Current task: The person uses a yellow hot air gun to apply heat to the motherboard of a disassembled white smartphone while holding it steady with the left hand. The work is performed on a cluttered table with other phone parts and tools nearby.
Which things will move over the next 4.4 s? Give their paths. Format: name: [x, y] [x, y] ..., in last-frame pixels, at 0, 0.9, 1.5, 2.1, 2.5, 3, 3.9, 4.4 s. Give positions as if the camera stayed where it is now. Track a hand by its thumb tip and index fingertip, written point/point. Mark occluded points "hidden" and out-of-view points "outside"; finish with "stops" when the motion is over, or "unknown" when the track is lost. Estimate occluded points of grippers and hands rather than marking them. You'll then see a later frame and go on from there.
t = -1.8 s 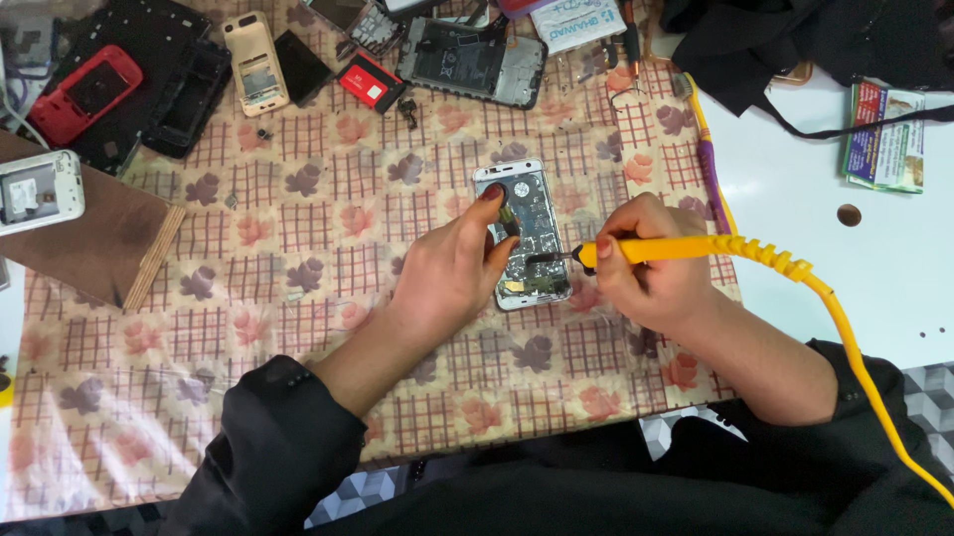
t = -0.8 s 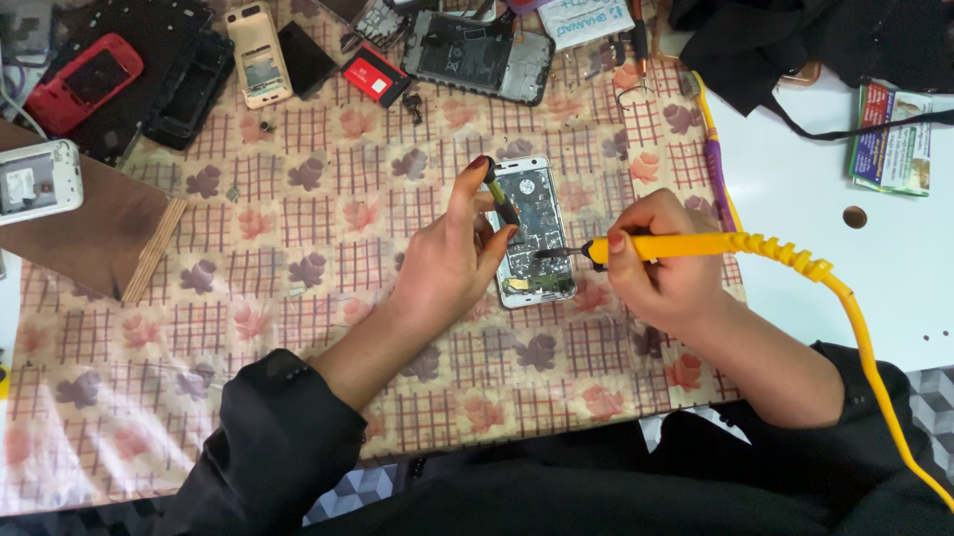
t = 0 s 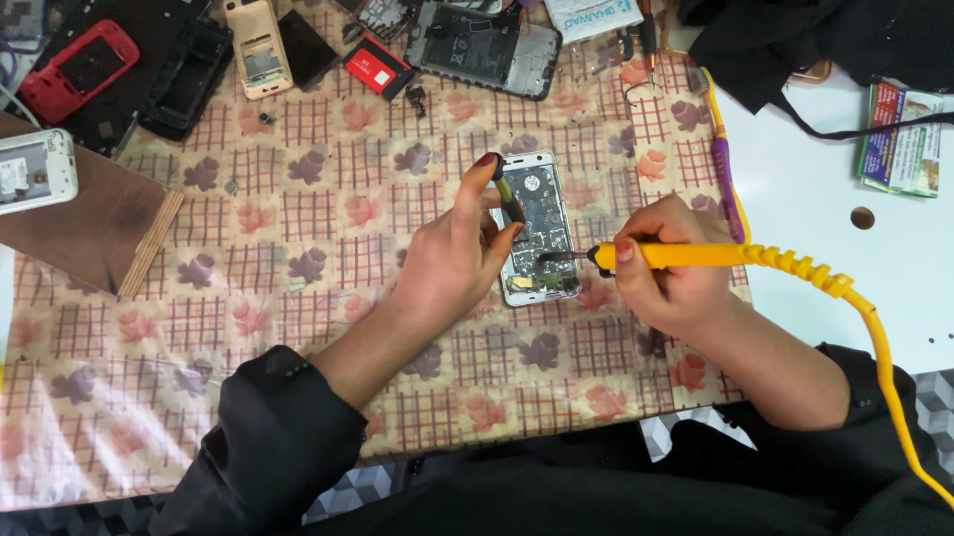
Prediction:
yellow soldering iron: [674, 255] [669, 265] [678, 253] [677, 250] [679, 251] [684, 224] [679, 234] [673, 253]
right hand: [618, 241]/[632, 240] [611, 249]/[629, 247] [622, 233]/[636, 236] [621, 230]/[637, 235] [624, 231]/[639, 233] [633, 211]/[645, 219] [625, 221]/[639, 223] [619, 234]/[634, 235]

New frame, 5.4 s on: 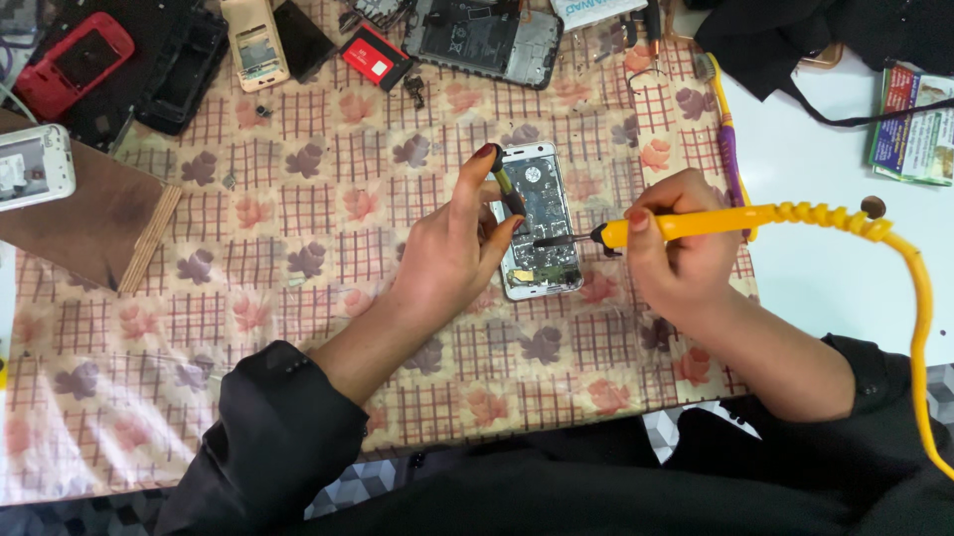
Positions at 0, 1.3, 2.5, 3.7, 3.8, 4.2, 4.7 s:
yellow soldering iron: [686, 225] [673, 245] [670, 249] [674, 246] [675, 241] [703, 228] [673, 256]
right hand: [635, 212]/[644, 214] [620, 226]/[633, 228] [616, 229]/[630, 228] [613, 231]/[629, 234] [615, 227]/[633, 228] [647, 215]/[664, 227] [616, 241]/[634, 235]

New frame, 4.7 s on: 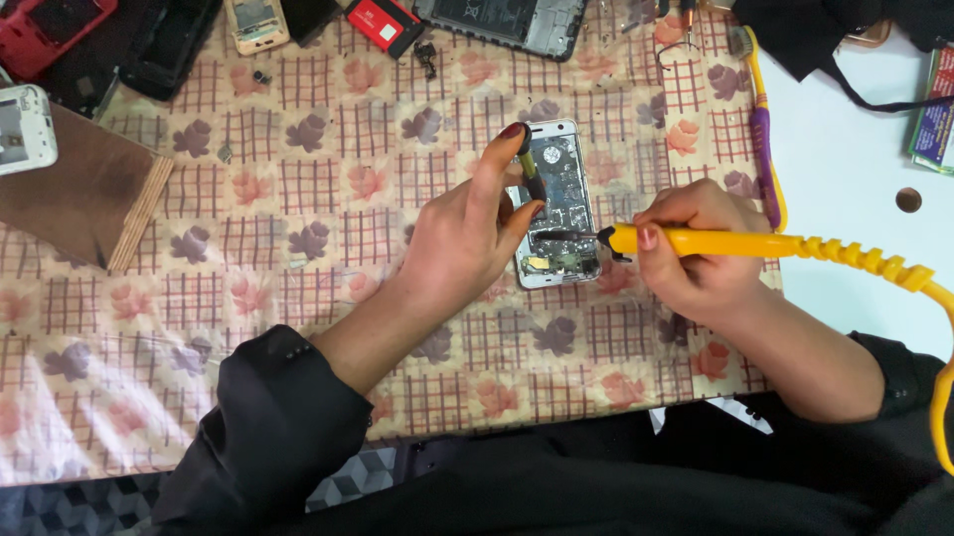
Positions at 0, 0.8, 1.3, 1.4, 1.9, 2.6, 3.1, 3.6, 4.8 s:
yellow soldering iron: [702, 243] [693, 244] [695, 239] [694, 240] [698, 233] [698, 247] [688, 253] [692, 240] [690, 268]
right hand: [641, 225]/[660, 219] [619, 236]/[639, 230] [619, 234]/[632, 219] [618, 235]/[632, 220] [623, 226]/[640, 216] [622, 233]/[643, 226] [618, 234]/[639, 230] [621, 223]/[652, 225] [611, 238]/[636, 242]

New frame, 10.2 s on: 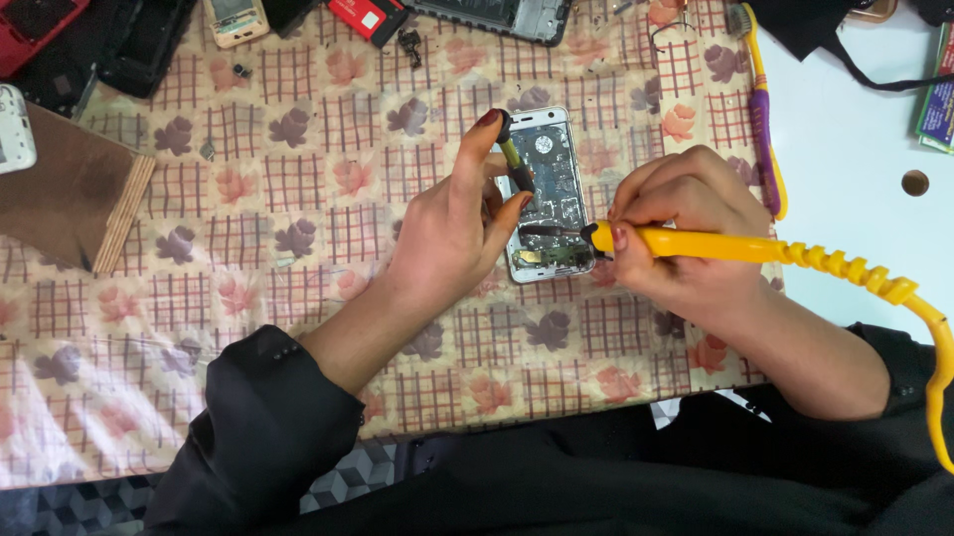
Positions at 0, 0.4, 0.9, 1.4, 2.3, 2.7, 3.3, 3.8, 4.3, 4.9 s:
yellow soldering iron: [686, 244] [683, 249] [683, 248] [690, 240] [691, 231] [700, 214] [720, 212] [703, 219] [689, 249] [708, 212]
right hand: [605, 220]/[635, 217] [601, 224]/[630, 219] [605, 222]/[634, 219] [614, 217]/[638, 211] [622, 211]/[646, 208] [628, 200]/[654, 200] [647, 193]/[672, 197] [627, 199]/[656, 205] [612, 220]/[639, 218] [635, 193]/[663, 203]

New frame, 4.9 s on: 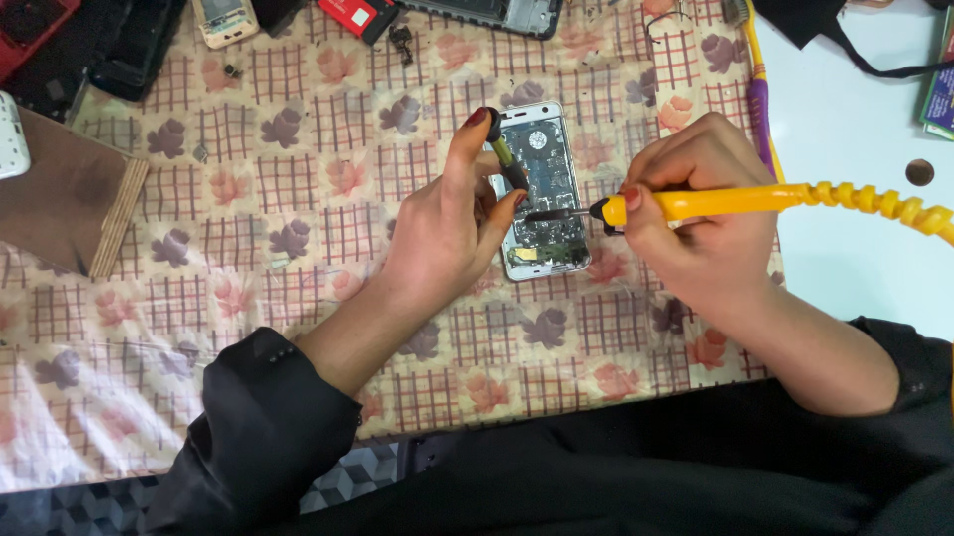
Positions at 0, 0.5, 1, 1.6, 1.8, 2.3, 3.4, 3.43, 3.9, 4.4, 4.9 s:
yellow soldering iron: [702, 203] [701, 214] [696, 224] [699, 221] [700, 216] [723, 190] [696, 215] [698, 214] [711, 196] [703, 221] [684, 256]
right hand: [628, 185]/[657, 195] [627, 191]/[656, 196] [620, 201]/[651, 206] [624, 200]/[655, 205] [621, 198]/[655, 198] [645, 176]/[672, 181] [620, 196]/[650, 197] [621, 196]/[651, 197] [629, 184]/[662, 192] [624, 197]/[653, 203] [603, 215]/[634, 225]

